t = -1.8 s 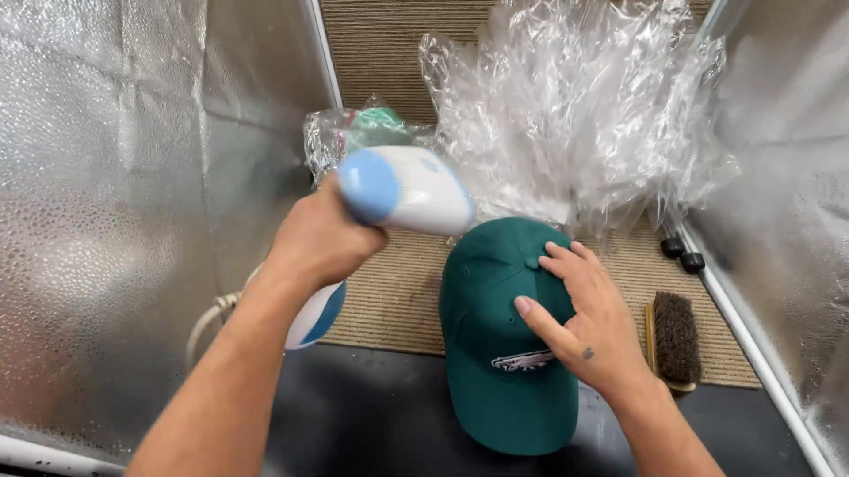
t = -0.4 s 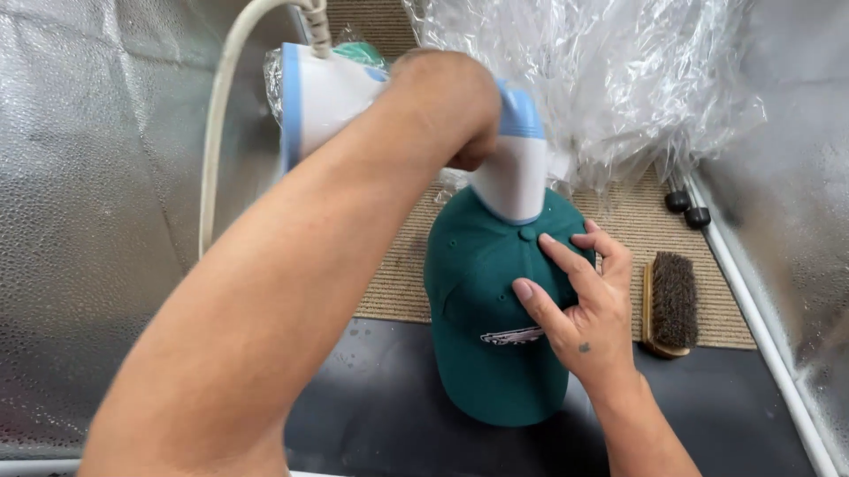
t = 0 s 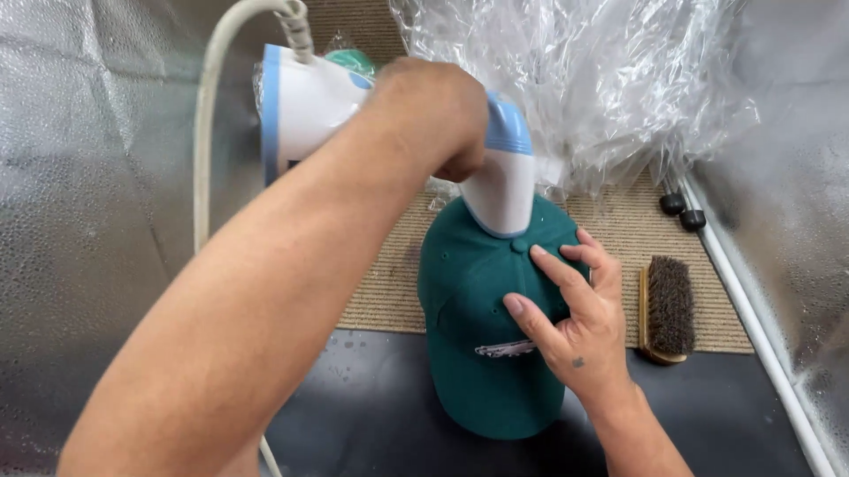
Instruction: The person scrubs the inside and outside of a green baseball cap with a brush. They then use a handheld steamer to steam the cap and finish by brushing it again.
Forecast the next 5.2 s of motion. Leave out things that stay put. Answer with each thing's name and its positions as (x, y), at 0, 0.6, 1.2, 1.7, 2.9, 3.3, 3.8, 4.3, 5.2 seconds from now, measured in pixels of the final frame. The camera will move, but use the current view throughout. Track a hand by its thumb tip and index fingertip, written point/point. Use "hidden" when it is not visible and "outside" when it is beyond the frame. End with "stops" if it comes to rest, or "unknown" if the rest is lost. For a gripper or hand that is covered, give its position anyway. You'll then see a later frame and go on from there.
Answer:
white and blue handheld steamer: (395, 126) (415, 111) (456, 117) (320, 183) (329, 252) (342, 282) (365, 384) (363, 391) (356, 307)
left hand: (438, 161)/(444, 147) (469, 167)/(475, 130) (521, 165)/(523, 142) (383, 195)/(378, 177) (380, 231)/(363, 203) (383, 263)/(347, 226) (400, 333)/(398, 331) (395, 347)/(390, 352) (390, 263)/(384, 271)
right hand: (515, 301)/(537, 255) (518, 301)/(540, 255) (523, 301)/(542, 255) (519, 304)/(538, 258) (524, 214)/(526, 218) (528, 214)/(530, 215) (529, 213)/(528, 221) stops

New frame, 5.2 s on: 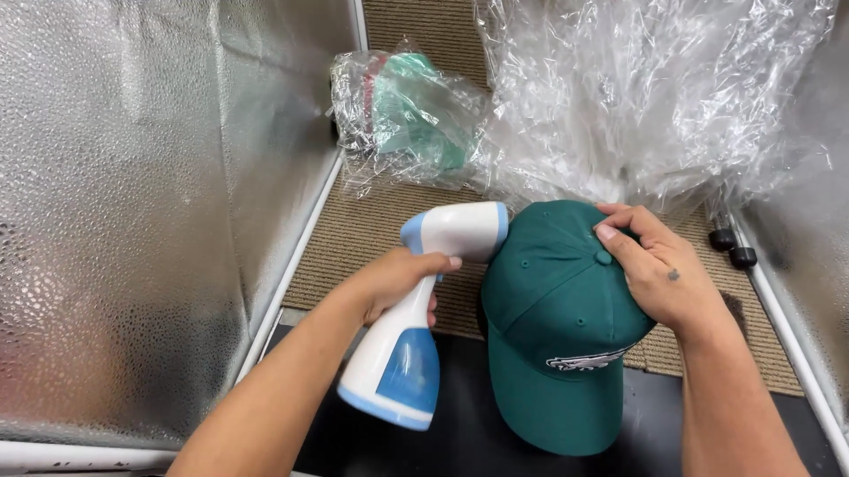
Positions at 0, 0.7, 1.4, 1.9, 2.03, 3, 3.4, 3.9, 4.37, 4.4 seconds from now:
green baseball cap: (560, 323) (564, 325) (560, 326) (553, 332) (558, 331) (562, 340) (582, 294) (578, 304) (590, 315) (589, 311)
white and blue handheld steamer: (414, 305) (414, 211) (425, 165) (477, 158) (400, 175) (431, 282) (455, 308) (457, 340) (404, 303) (399, 298)
left hand: (457, 265)/(442, 273) (484, 213)/(452, 178) (476, 195)/(465, 166) (529, 190)/(516, 159) (467, 208)/(444, 179) (466, 262)/(463, 231) (486, 273)/(479, 271) (495, 307)/(473, 290) (447, 311)/(414, 245) (439, 307)/(405, 242)
right hand: (605, 230)/(593, 237) (631, 220)/(604, 207) (636, 238)/(617, 209) (637, 239)/(624, 208) (640, 240)/(623, 213) (651, 354)/(667, 309) (671, 243)/(650, 221) (601, 211)/(595, 216) (632, 215)/(618, 220) (625, 219)/(608, 223)

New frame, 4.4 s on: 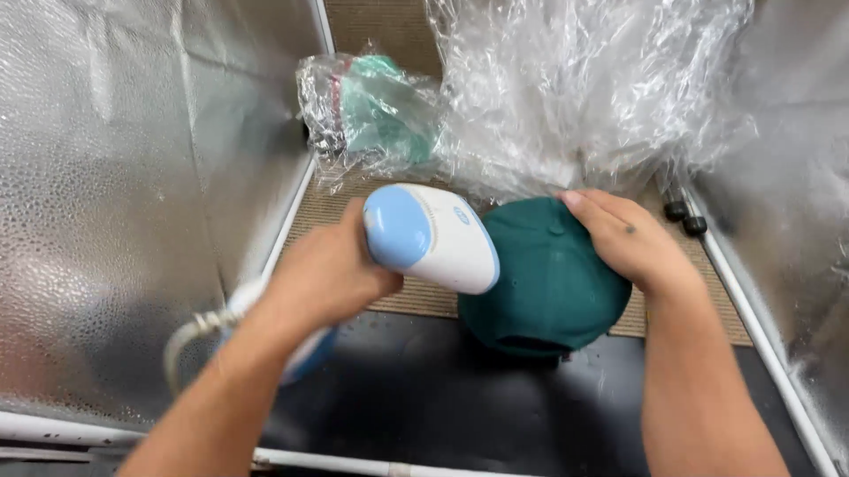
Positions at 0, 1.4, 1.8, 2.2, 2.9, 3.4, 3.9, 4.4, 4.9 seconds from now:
green baseball cap: (544, 278) (543, 280) (543, 206) (552, 273) (562, 272) (561, 276) (552, 279) (551, 284) (544, 324)
white and blue handheld steamer: (365, 276) (412, 207) (491, 242) (384, 315) (396, 365) (395, 352) (400, 307) (411, 223) (483, 248)
left hand: (401, 280)/(369, 225) (465, 218)/(455, 180) (569, 261)/(585, 217) (411, 307)/(388, 273) (439, 320)/(433, 324) (434, 312)/(430, 320) (432, 269)/(430, 277) (457, 233)/(437, 184) (515, 238)/(520, 219)

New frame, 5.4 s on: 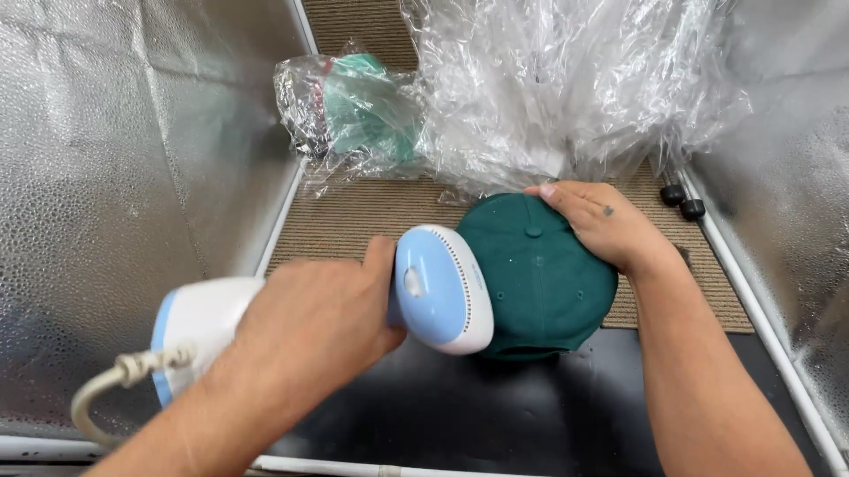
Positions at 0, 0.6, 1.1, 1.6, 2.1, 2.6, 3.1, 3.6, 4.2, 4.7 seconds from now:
green baseball cap: (536, 276) (544, 271) (544, 271) (543, 270) (560, 242) (543, 274) (474, 317) (481, 324) (481, 300) (477, 295)
white and blue handheld steamer: (338, 315) (328, 199) (278, 194) stops
wooden bristle brush: (643, 307) (643, 307) (670, 298) (632, 203) (401, 299) (569, 183) (558, 369) (547, 204) (574, 266) (557, 212)
left hand: (390, 326)/(369, 278) (359, 187)/(310, 166) (299, 189)/(259, 190) (507, 345)/(433, 286) (516, 352)/(476, 310) (535, 372)/(450, 323) (440, 196)/(448, 197) (448, 312)/(415, 256) (438, 241)/(426, 203) (431, 348)/(414, 318)
right hand: (542, 187)/(521, 198) (622, 190)/(618, 188) (637, 267)/(659, 231) (679, 222)/(711, 202) (437, 347)/(452, 355) (611, 180)/(599, 154) (560, 410)/(605, 329) (557, 225)/(550, 188) (587, 271)/(593, 242) (576, 215)/(562, 190)

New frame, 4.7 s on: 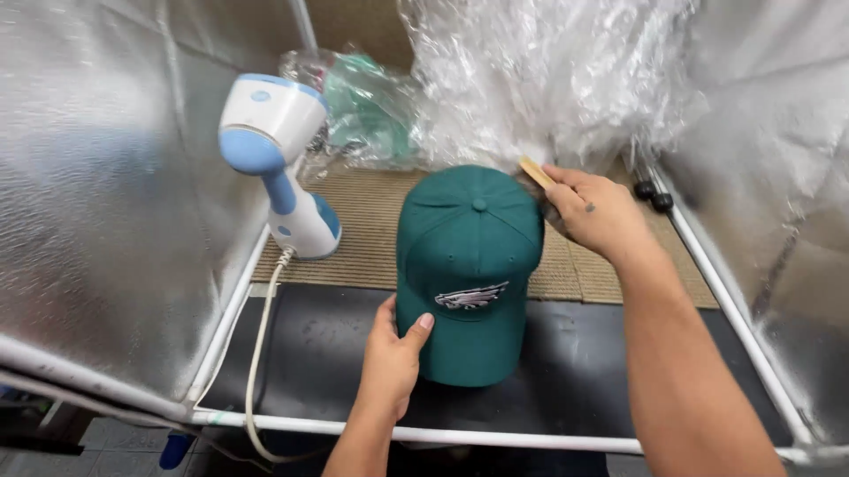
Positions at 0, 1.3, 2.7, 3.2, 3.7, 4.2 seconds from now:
wooden bristle brush: (541, 183) (554, 208) (548, 225) (402, 292) (372, 234) (377, 244)
left hand: (426, 313)/(409, 291) (429, 318)/(412, 296) (432, 317)/(416, 299) (465, 300)/(392, 248) (395, 247)/(363, 210) (391, 270)/(370, 225)
right hand: (559, 188)/(546, 172) (570, 207)/(570, 186) (561, 219)/(557, 218) (452, 361)/(463, 329) (508, 183)/(505, 176) (513, 184)/(507, 177)

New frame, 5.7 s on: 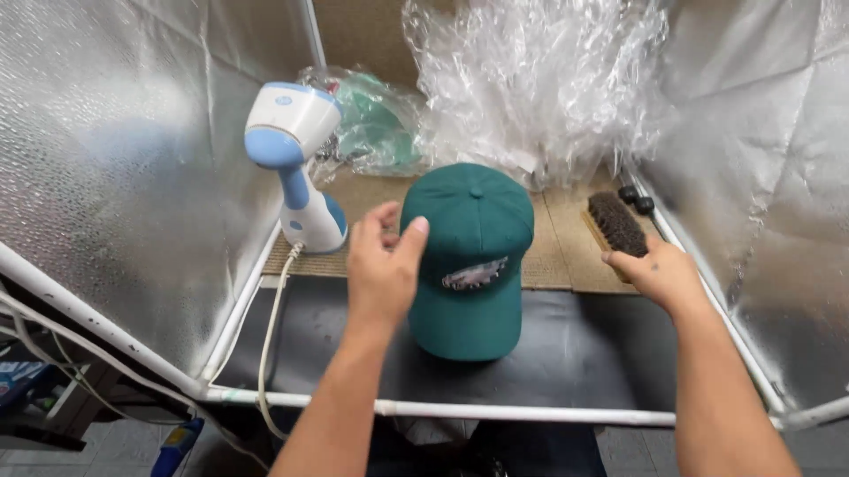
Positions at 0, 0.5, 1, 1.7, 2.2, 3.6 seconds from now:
green baseball cap: (467, 260) (465, 260) (465, 258) (467, 246) (477, 249) (476, 388)
wooden bristle brush: (616, 229) (612, 261) stops
left hand: (418, 224)/(397, 206) (423, 210)/(390, 227) (423, 185)/(410, 206) (433, 202)/(405, 170) (469, 226)/(464, 206) (447, 262)/(441, 272)
right hand: (609, 256)/(623, 265) (513, 200)/(511, 213) (508, 182)/(512, 202) (498, 191)/(499, 163) (517, 161)/(518, 180) (612, 326)/(540, 329)

